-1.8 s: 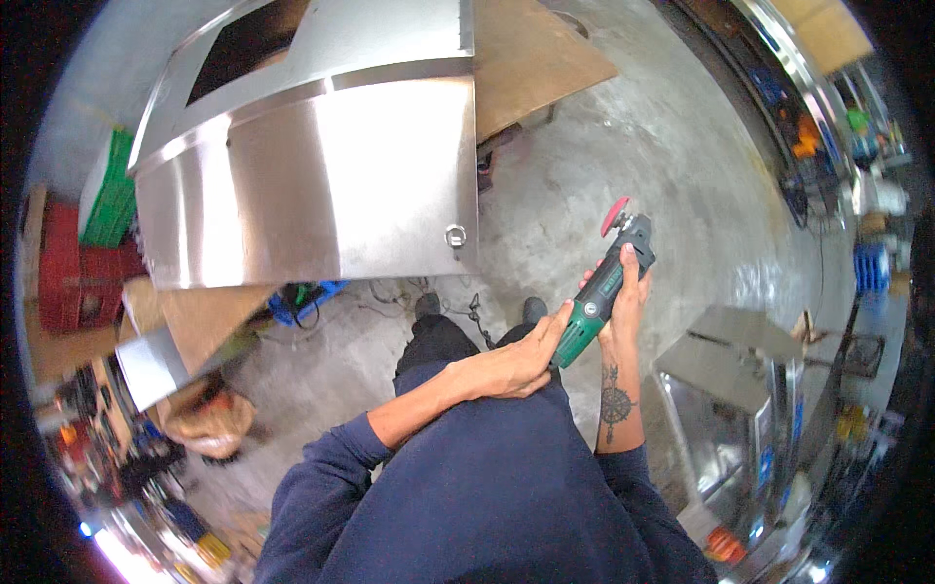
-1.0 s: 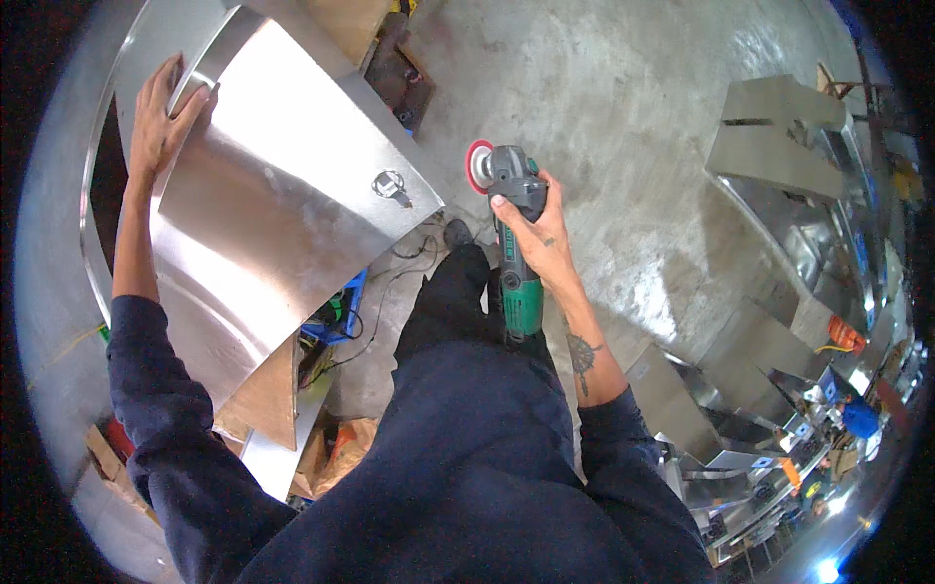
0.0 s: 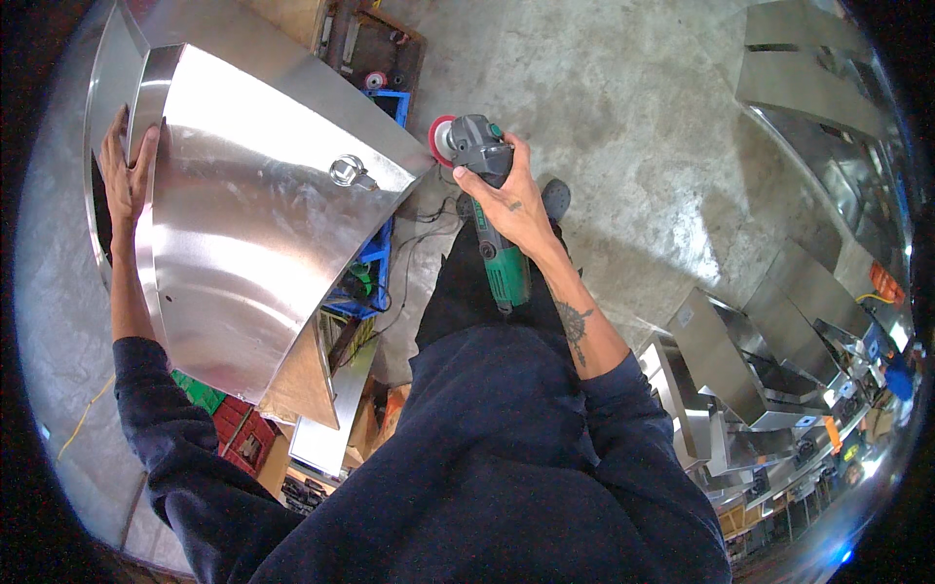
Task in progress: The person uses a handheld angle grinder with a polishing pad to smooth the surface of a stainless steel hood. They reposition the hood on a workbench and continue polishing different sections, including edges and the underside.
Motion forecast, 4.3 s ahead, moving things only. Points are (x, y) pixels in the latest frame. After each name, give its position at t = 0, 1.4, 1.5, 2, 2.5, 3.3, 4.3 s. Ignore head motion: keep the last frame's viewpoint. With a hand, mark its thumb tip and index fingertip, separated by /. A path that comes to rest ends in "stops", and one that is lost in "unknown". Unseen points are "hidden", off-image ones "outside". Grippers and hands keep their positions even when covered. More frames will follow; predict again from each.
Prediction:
green and black angle grinder with red polishing pad: (491, 212) (484, 225) (490, 215) (483, 212) (482, 216) (485, 206) (466, 236)
right hand: (457, 171)/(510, 134) (450, 191)/(509, 133) (457, 173)/(516, 131) (454, 167)/(507, 136) (449, 171)/(506, 137) (456, 159)/(502, 134) (432, 193)/(487, 140)

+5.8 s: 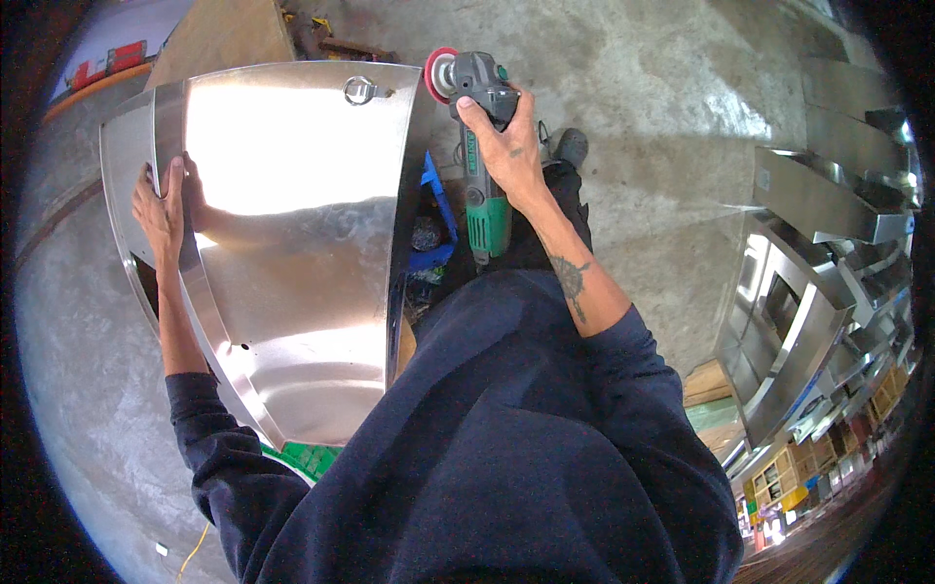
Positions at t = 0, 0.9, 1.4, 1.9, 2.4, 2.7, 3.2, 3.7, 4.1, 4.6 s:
green and black angle grinder with red polishing pad: (482, 155) (484, 151) (489, 151) (485, 151) (483, 150) (479, 141) (487, 151) (484, 150) (489, 134) (548, 129)
left hand: (176, 165)/(143, 167) (175, 168)/(141, 169) (173, 168)/(141, 167) (174, 168)/(141, 170) (175, 166)/(142, 169) (175, 166)/(142, 167) (173, 167)/(140, 168) (176, 165)/(141, 168) (181, 158)/(146, 163) (198, 144)/(159, 149)
right hand: (460, 103)/(500, 88) (468, 100)/(502, 94) (477, 97)/(499, 102) (470, 96)/(493, 99) (464, 92)/(490, 92) (472, 82)/(492, 75) (472, 94)/(491, 98) (465, 92)/(493, 89) (471, 60)/(489, 61) (527, 105)/(541, 87)

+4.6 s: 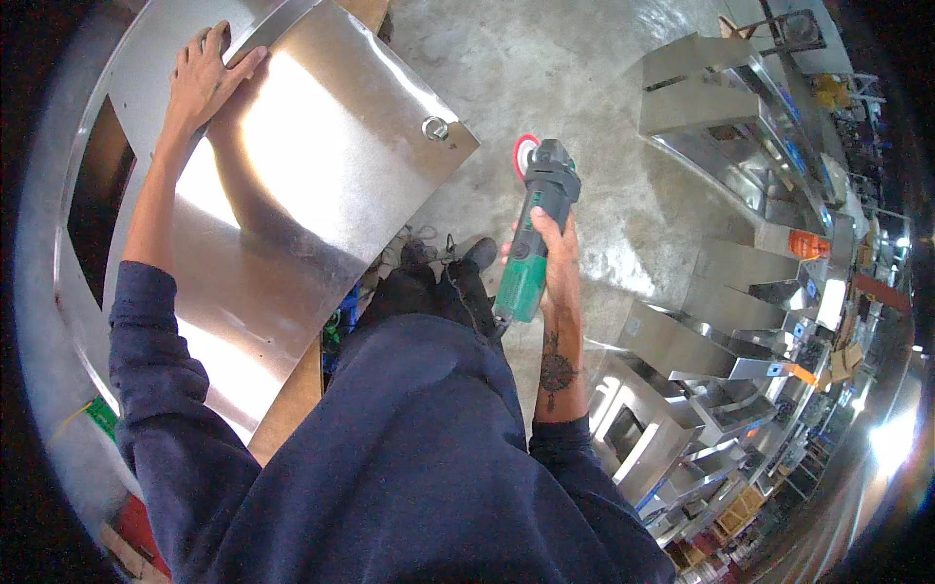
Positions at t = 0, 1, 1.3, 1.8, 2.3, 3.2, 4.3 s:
green and black angle grinder with red polishing pad: (536, 229) (523, 206) (521, 205) (509, 191) (493, 167) (464, 117) (424, 59)
left hand: (256, 54)/(221, 24) (272, 45)/(235, 15) (273, 44)/(235, 15) (275, 45)/(239, 17) (282, 45)/(243, 16) (291, 45)/(251, 16) (299, 47)/(255, 15)
right hand: (538, 209)/(540, 200) (498, 186)/(534, 152) (496, 186)/(532, 154) (479, 171)/(530, 141) (464, 146)/(506, 113) (426, 97)/(465, 63) (380, 36)/(414, 12)

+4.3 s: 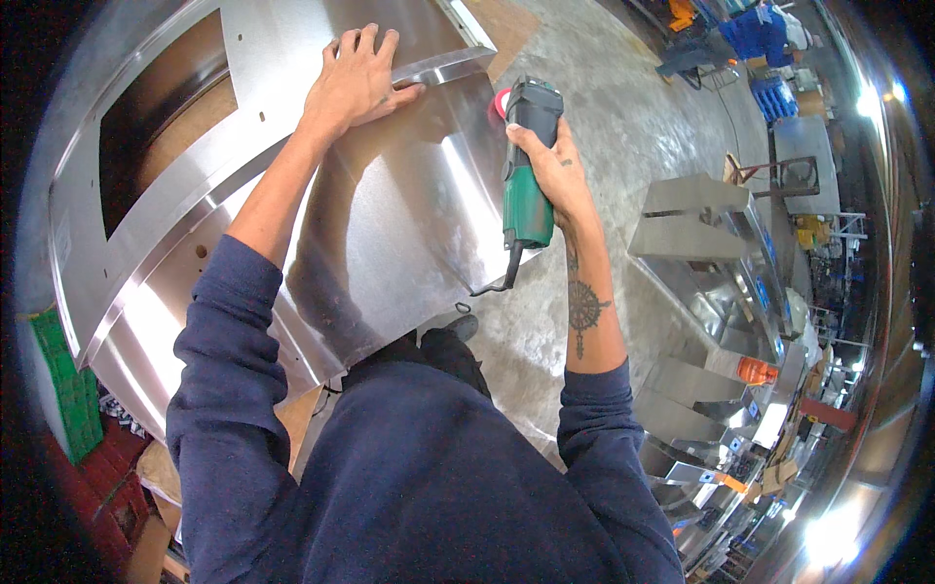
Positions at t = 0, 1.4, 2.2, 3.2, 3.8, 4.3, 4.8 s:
green and black angle grinder with red polishing pad: (529, 161) (521, 133) (519, 142) (522, 160) (525, 190) (528, 217) (531, 245)
left hand: (418, 88)/(391, 31) (422, 89)/(395, 33) (425, 90)/(399, 36) (423, 82)/(396, 28) (418, 78)/(391, 26) (408, 76)/(384, 26) (402, 71)/(379, 18)
right hand: (511, 127)/(531, 112) (500, 100)/(525, 86) (499, 108)/(524, 92) (504, 129)/(531, 114) (510, 161)/(545, 144) (514, 192)/(554, 177) (521, 222)/(555, 202)

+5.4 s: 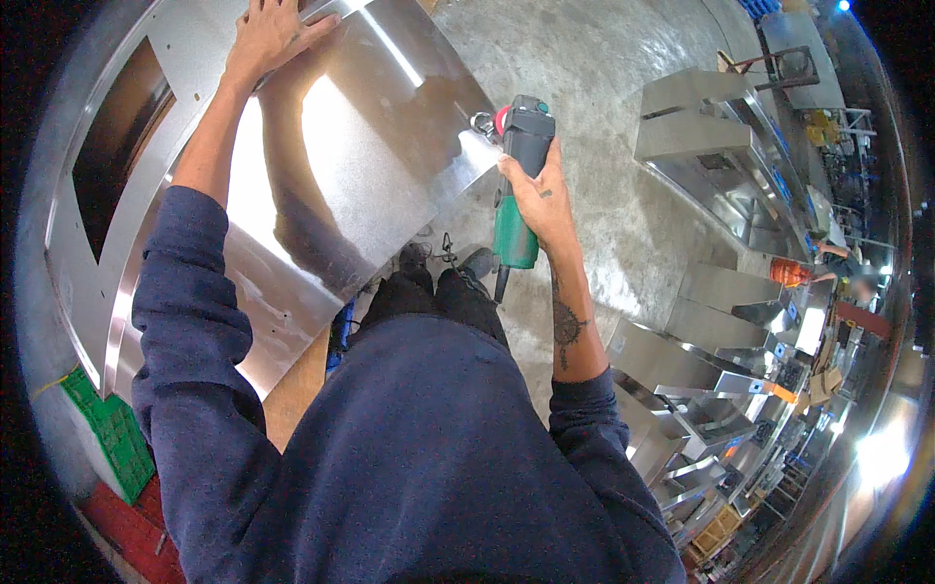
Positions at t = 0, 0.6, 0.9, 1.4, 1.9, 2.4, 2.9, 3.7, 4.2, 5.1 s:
green and black angle grinder with red polishing pad: (522, 180) (563, 239) (600, 256) (616, 246) (645, 187) (566, 73) (496, 66) outside outside outside
left hand: (329, 21)/outside (318, 23)/outside (338, 58)/(336, 23) (406, 38)/(391, 1) (578, 222)/(564, 181) (626, 183)/(568, 126) (546, 88)/(542, 88) outside outside outside
right hand: (504, 160)/(542, 135) (565, 221)/(558, 220) (603, 254)/(590, 249) (628, 231)/(612, 226) (647, 186)/(629, 175) (571, 110)/(560, 68) (499, 97)/(478, 52) outside outside outside

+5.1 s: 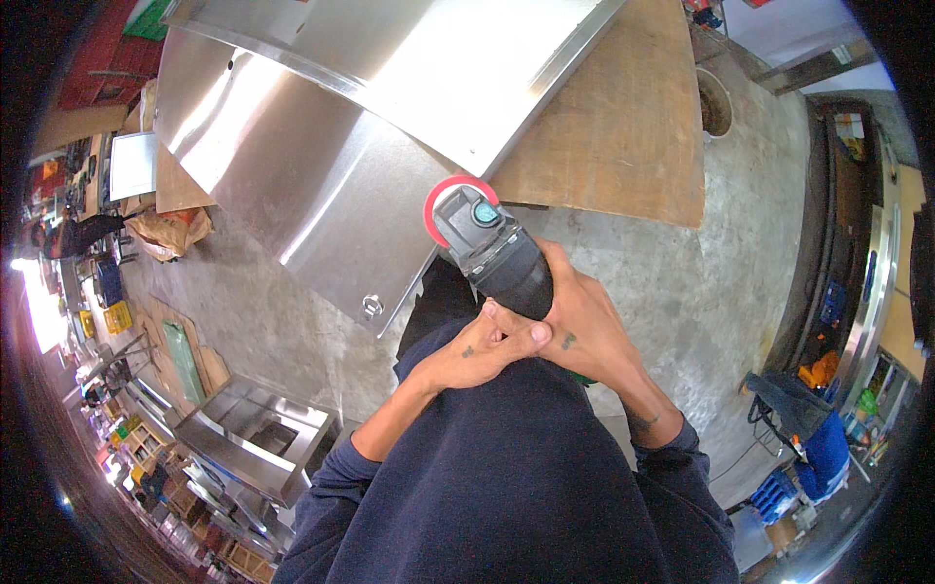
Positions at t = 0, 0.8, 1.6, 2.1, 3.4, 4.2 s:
green and black angle grinder with red polishing pad: (508, 272) (505, 275) (515, 274) (607, 246) (496, 288) (501, 301)
left hand: (546, 319)/(554, 333) (540, 324)/(540, 332) (556, 331)/(563, 324) (594, 321)/(561, 230) (460, 307)/(482, 264) (461, 338)/(478, 266)
right hand: (491, 311)/(530, 246) (486, 314)/(524, 256) (498, 315)/(531, 253) (581, 251)/(609, 209) (482, 269)/(560, 228) (486, 288)/(583, 237)

